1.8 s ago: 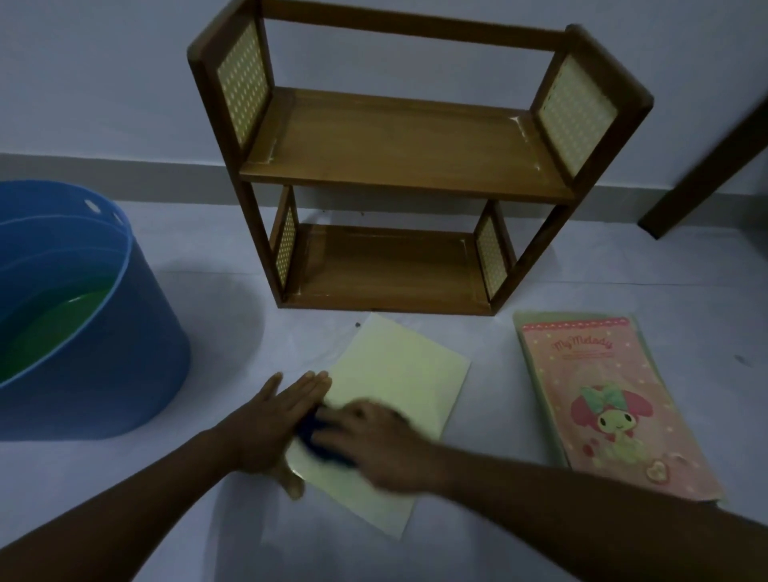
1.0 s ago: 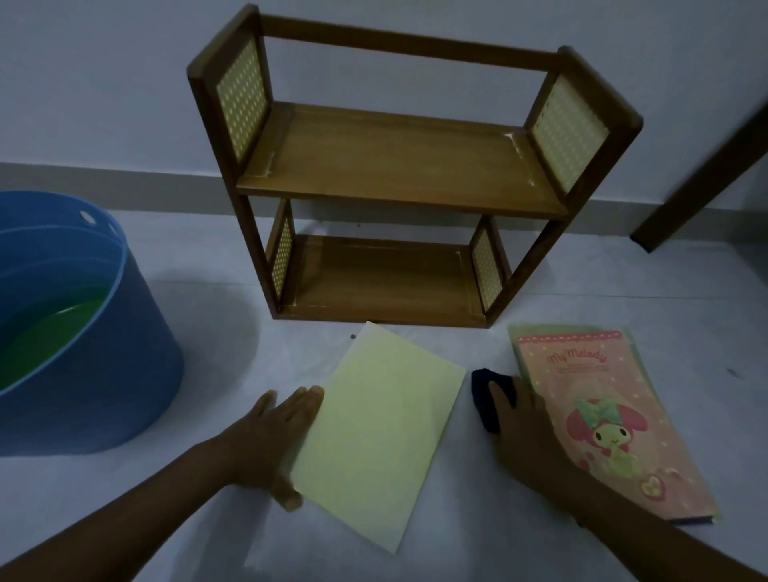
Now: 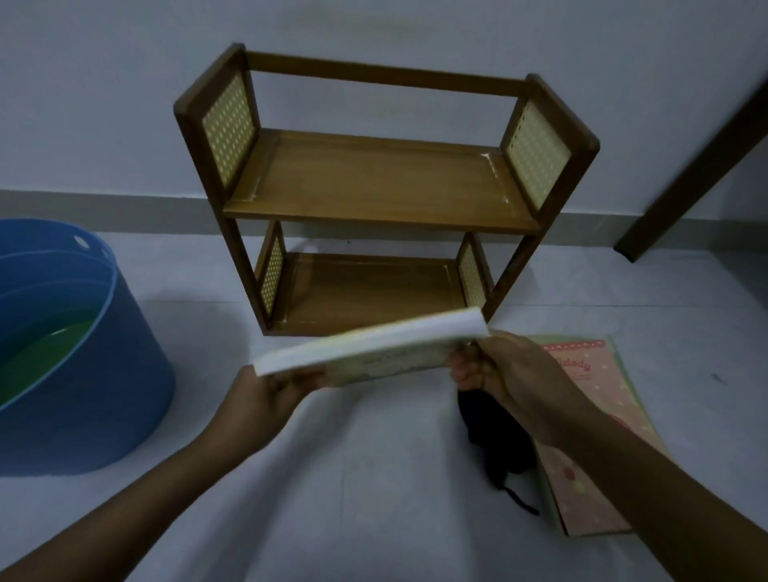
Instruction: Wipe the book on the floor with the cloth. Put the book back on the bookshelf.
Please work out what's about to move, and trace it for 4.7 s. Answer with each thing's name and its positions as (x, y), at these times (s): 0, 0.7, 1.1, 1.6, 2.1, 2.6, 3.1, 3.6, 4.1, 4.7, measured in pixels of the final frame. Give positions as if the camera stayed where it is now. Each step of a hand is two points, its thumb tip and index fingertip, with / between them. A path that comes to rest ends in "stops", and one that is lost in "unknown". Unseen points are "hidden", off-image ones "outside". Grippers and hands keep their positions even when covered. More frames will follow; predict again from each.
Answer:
yellow Thai textbook: (374, 348) (370, 364) (359, 434) (387, 426) stops
pink My Melody book bundle: (596, 420) (596, 420) (596, 420) (596, 420) (602, 437) (606, 436) (628, 438) (630, 354) (375, 401) (357, 434)
left hand: (328, 371)/(336, 339) (317, 366)/(309, 342) (313, 415)/(301, 400) (483, 392)/(460, 375) (554, 400)/(530, 401) (573, 403)/(532, 399) (575, 405)/(554, 382) (572, 335)/(563, 297) (316, 410)/(315, 384) (307, 399)/(304, 400)
right hand: (472, 336)/(451, 339) (443, 366)/(433, 350) (410, 405)/(404, 397) (558, 378)/(560, 350) (609, 409)/(633, 407) (625, 401)/(619, 400) (654, 413)/(647, 403) (646, 359)/(646, 327) (440, 404)/(438, 374) (404, 394)/(408, 381)

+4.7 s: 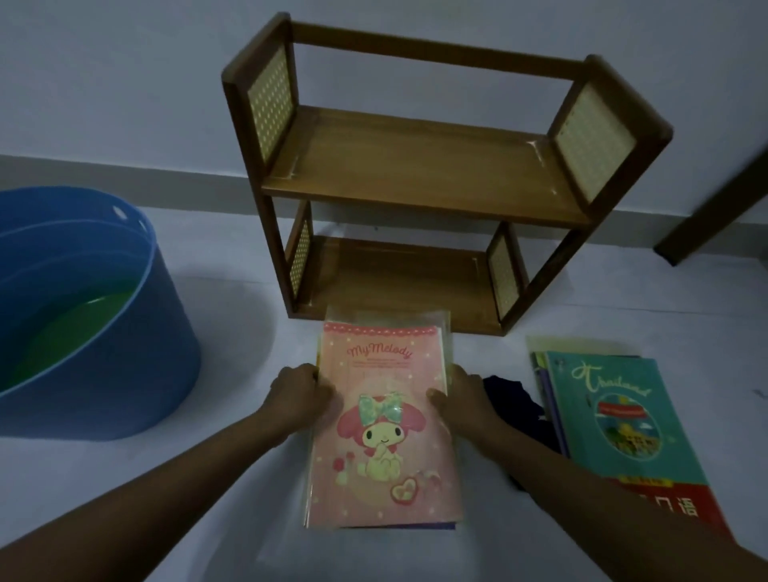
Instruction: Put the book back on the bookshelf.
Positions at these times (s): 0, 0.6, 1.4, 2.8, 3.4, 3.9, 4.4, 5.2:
yellow Thai textbook: (390, 526) (398, 290) (440, 331) (398, 351) (448, 222) (451, 172) (428, 200) (434, 178)
pink My Melody book bundle: (383, 422) (396, 411) (415, 405) (390, 405) (429, 341) (450, 92) (433, 138) (441, 115)
left hand: (333, 384)/(328, 385) (333, 385)/(315, 348) (413, 394)/(414, 243) (315, 394)/(316, 366) (337, 335)/(315, 317) (354, 76)/(346, 88) (363, 117)/(348, 130) (352, 148)/(328, 126)
right hand: (429, 386)/(433, 373) (428, 427)/(427, 377) (444, 419)/(444, 384) (445, 418)/(468, 386) (511, 361)/(535, 291) (552, 106)/(570, 86) (524, 146)/(527, 143) (539, 168)/(543, 147)

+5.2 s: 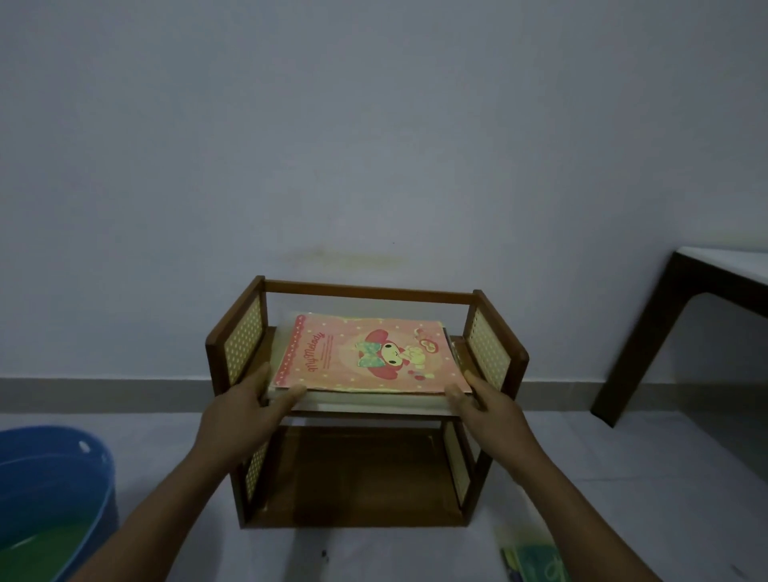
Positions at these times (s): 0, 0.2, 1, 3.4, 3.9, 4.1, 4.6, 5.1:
teal and red book stack: (536, 564) (536, 564) (536, 564) outside outside outside outside outside
left hand: (302, 384)/(285, 361) (295, 377)/(273, 356) (319, 452)/(291, 417) outside/(335, 445) outside/(264, 561) outside/(278, 578) outside outside
right hand: (448, 387)/(451, 365) (452, 384)/(460, 364) (497, 443)/(497, 420) outside outside outside outside outside

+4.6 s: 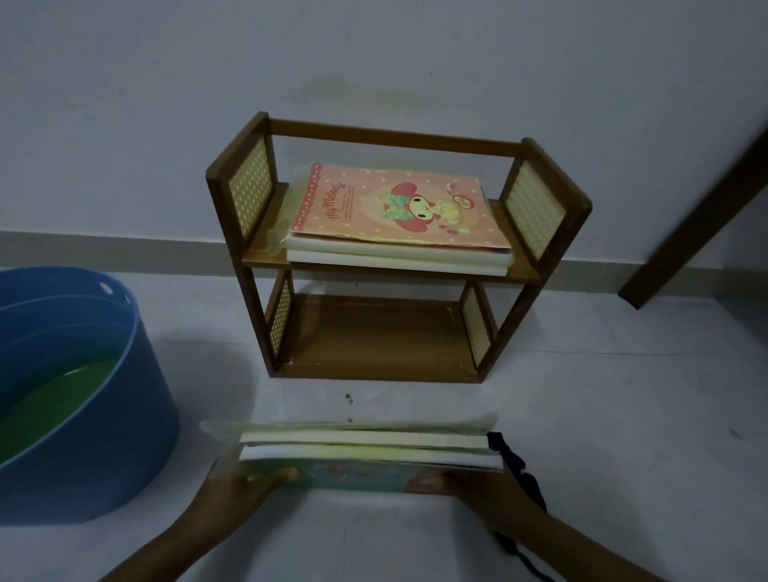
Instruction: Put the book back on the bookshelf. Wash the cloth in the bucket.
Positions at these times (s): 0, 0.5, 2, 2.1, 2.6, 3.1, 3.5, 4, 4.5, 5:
dark blue cloth: (520, 480) (520, 480) (520, 480) (520, 480) (469, 457) (273, 355) outside outside outside outside
teal and red book stack: (366, 466) (369, 445) (381, 325) stops
left hand: (294, 471)/(292, 439) (298, 455)/(291, 429) (314, 370)/(313, 344) (316, 380)/(312, 343) (413, 449)/(404, 401) (201, 301)/(313, 363) outside/(8, 320) outside outside outside
right hand: (429, 495)/(449, 470) (440, 474)/(437, 454) (450, 378)/(451, 349) (464, 413)/(470, 390) (470, 433)/(477, 431) (310, 298)/(300, 289) (28, 356)/(88, 397) outside outside outside

